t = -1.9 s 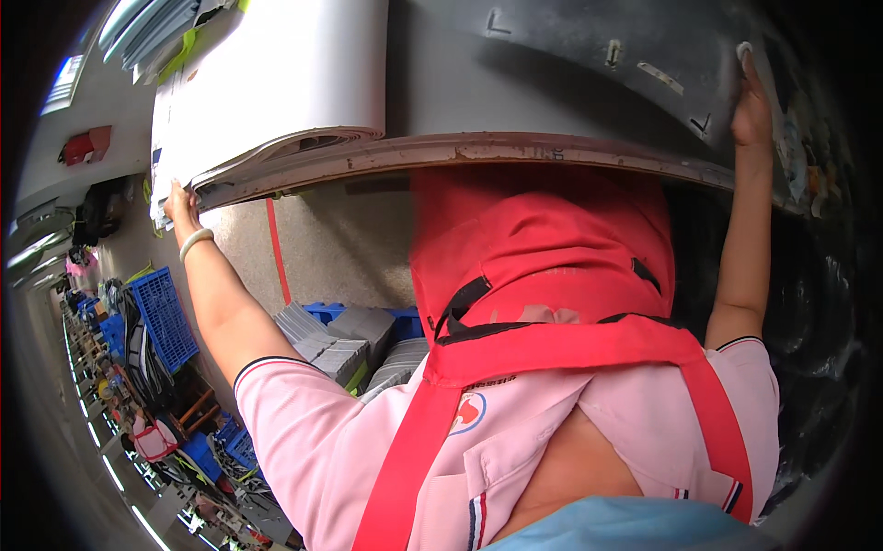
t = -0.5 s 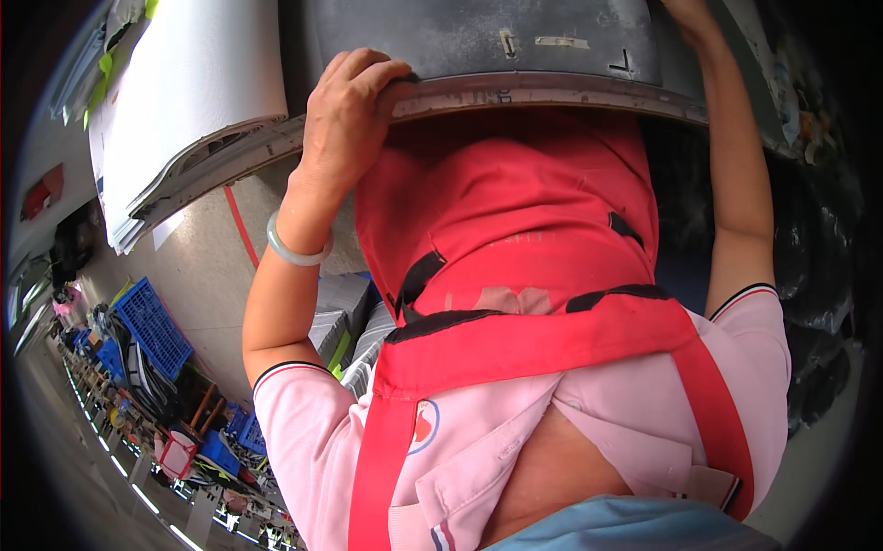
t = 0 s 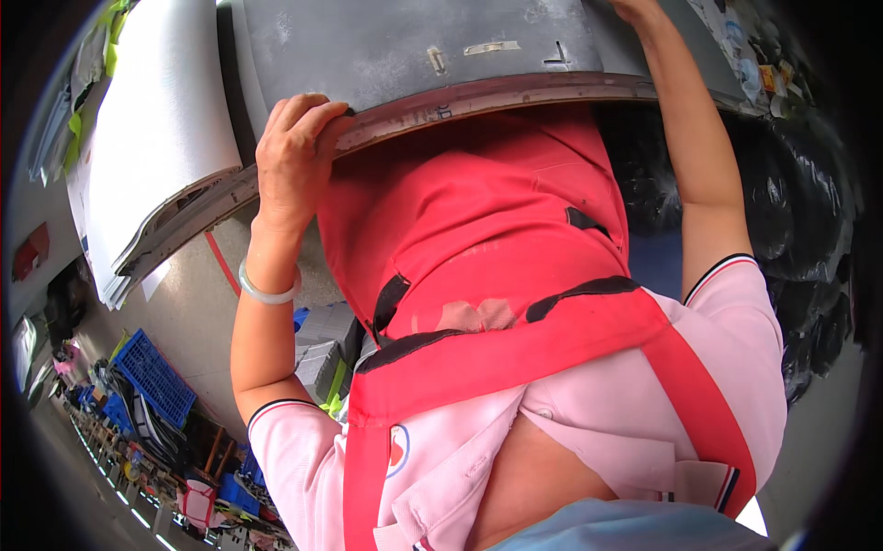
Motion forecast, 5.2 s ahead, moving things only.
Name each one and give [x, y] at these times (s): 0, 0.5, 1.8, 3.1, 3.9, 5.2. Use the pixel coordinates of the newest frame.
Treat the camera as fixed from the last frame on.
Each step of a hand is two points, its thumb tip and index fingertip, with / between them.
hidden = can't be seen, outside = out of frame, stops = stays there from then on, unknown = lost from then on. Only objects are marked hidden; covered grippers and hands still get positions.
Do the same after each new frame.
gray template board with slots: [414, 30] [417, 40] [385, 3] stops
left hand: [342, 119]/[341, 106] [346, 115]/[346, 102] [476, 36]/[476, 22] [477, 28]/[488, 1] [481, 28]/[493, 4] [500, 34]/outside

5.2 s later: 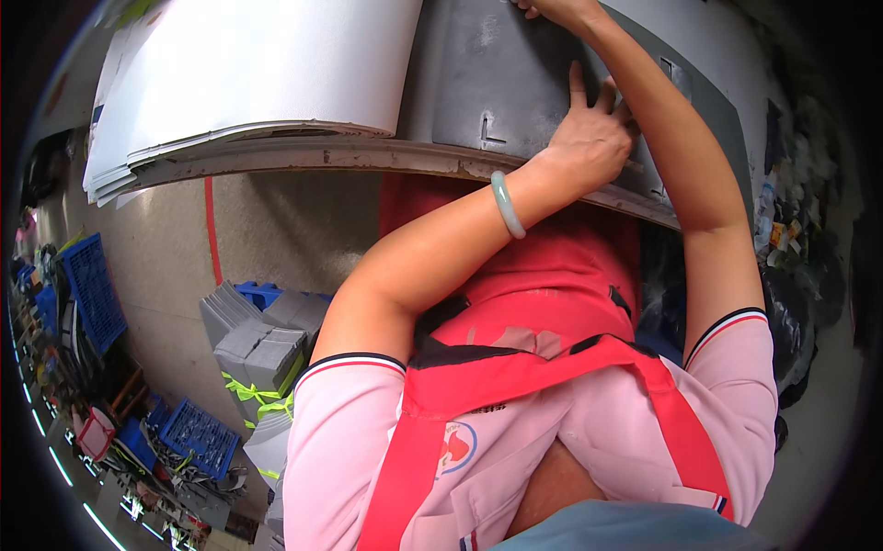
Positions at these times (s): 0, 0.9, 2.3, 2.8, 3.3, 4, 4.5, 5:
gray template board with slots: [552, 69] [552, 69] [559, 78] [590, 89] [562, 88] [592, 102] [624, 92] [792, 148]
white tailor's chalk: [519, 4] [499, 102] [674, 94] hidden hidden hidden hidden [815, 229]
gray sheet with white backing: [421, 83] [421, 83] [421, 83] [607, 165] [628, 189] [628, 184] [535, 120] [565, 76]
left hand: [621, 143]/[640, 117] [628, 145]/[641, 114] [636, 170]/[656, 157] [553, 160]/[562, 141] [597, 178]/[610, 157] [602, 173]/[607, 151] [626, 165]/[644, 158] [701, 129]/[699, 114]
right hand: outside [494, 126]/[497, 113] [697, 110]/[690, 109] [789, 131]/[782, 120] [801, 142]/[796, 126] [785, 151]/[778, 128] [798, 164]/[789, 140] [812, 234]/[808, 197]

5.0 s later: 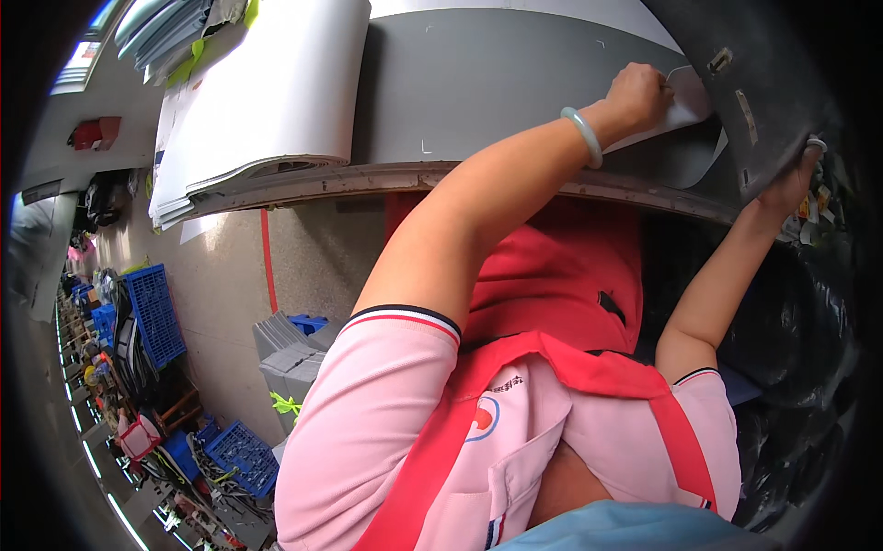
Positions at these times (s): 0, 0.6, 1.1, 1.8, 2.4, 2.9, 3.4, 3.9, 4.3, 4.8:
gray template board with slots: [759, 62] outside [526, 41] [494, 107] [490, 118] [497, 121] [503, 116] [495, 112] stops
white tailor's chalk: [817, 143] [783, 114] [678, 66] [627, 67] hidden hidden hidden [632, 68] [651, 73] [612, 155]
gray sheet with white backing: [504, 83] [252, 78] [264, 103] [268, 117] stops
left hand: [661, 86]/[658, 73] [118, 141]/[115, 146] [163, 182]/[145, 179] [433, 178]/[440, 156] [436, 163]/[441, 147] [441, 162]/[449, 146] [438, 162]/[443, 150] [486, 145]/[484, 130] [550, 115]/[550, 111] [545, 114]/[552, 91]
right hand: [816, 153]/[794, 108] [777, 116]/[756, 90] [674, 64]/[657, 56] [627, 70]/[629, 75] [622, 57]/[628, 67] [628, 57]/[636, 68] [625, 58]/[632, 71] [637, 61]/[644, 70] [645, 76]/[644, 74] [614, 157]/[617, 150]

